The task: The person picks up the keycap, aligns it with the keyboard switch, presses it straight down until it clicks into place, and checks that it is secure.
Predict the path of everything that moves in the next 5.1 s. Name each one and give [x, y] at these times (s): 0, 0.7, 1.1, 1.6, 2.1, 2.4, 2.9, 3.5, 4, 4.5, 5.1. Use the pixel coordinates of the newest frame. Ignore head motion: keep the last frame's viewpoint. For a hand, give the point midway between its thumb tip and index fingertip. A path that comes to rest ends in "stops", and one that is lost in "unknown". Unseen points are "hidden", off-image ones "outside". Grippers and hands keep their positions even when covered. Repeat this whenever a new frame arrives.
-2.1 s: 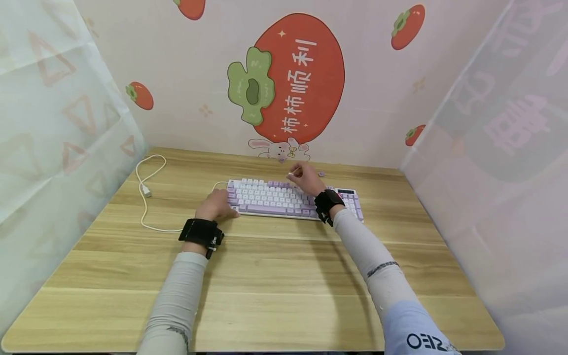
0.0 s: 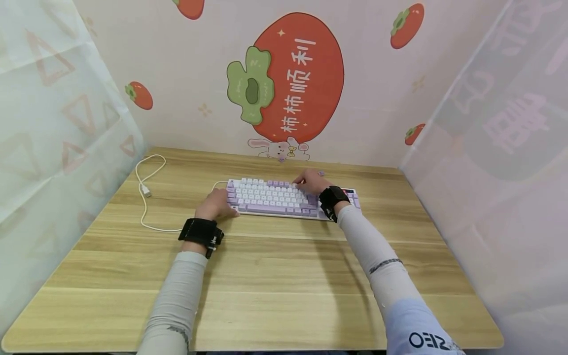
purple keycap: [322, 174] hidden hidden [316, 176] [310, 175] [301, 175] [283, 176] [233, 203] [233, 207] hidden hidden
right hand: [290, 186] [292, 184] [292, 179] [312, 178] [304, 177] [295, 176] [277, 178] [228, 203] [229, 207] stops

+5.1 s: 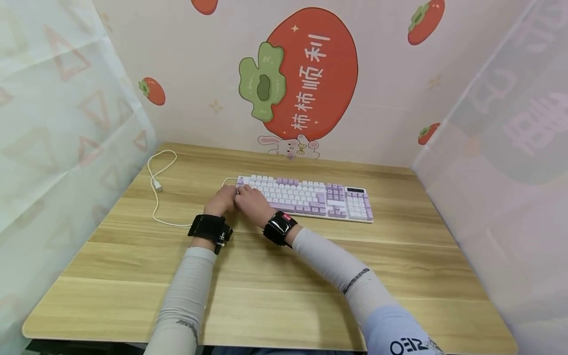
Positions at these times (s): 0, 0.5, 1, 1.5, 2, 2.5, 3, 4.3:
purple keycap: [291, 155] [291, 155] hidden hidden hidden hidden [270, 162] [244, 171]
right hand: [234, 203] [244, 203] [273, 165] [282, 159] [287, 164] [281, 170] [264, 167] [237, 173]

